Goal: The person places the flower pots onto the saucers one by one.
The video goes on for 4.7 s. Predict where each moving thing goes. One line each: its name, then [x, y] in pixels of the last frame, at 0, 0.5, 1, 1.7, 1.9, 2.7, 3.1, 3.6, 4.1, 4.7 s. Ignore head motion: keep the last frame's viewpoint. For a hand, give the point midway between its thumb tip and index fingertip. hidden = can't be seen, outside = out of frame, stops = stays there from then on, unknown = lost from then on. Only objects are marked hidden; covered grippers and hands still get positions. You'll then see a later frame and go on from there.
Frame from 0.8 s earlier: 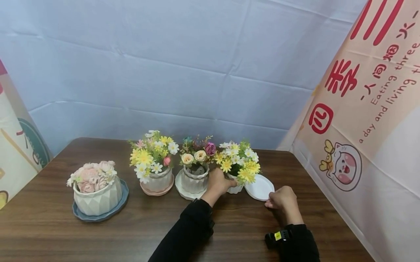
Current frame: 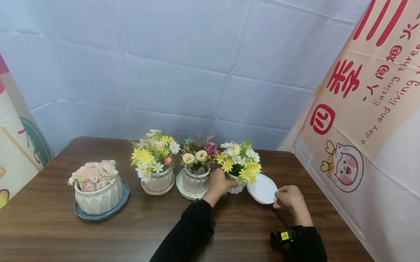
white saucer: [262, 189] [259, 199] [249, 206] [237, 210] stops
left hand: [239, 183] [238, 184] [237, 184] [237, 183] [237, 183] [239, 181] [239, 184] [241, 183] [244, 175] [241, 183]
right hand: [282, 196] [279, 202] [268, 204] [256, 205] stops

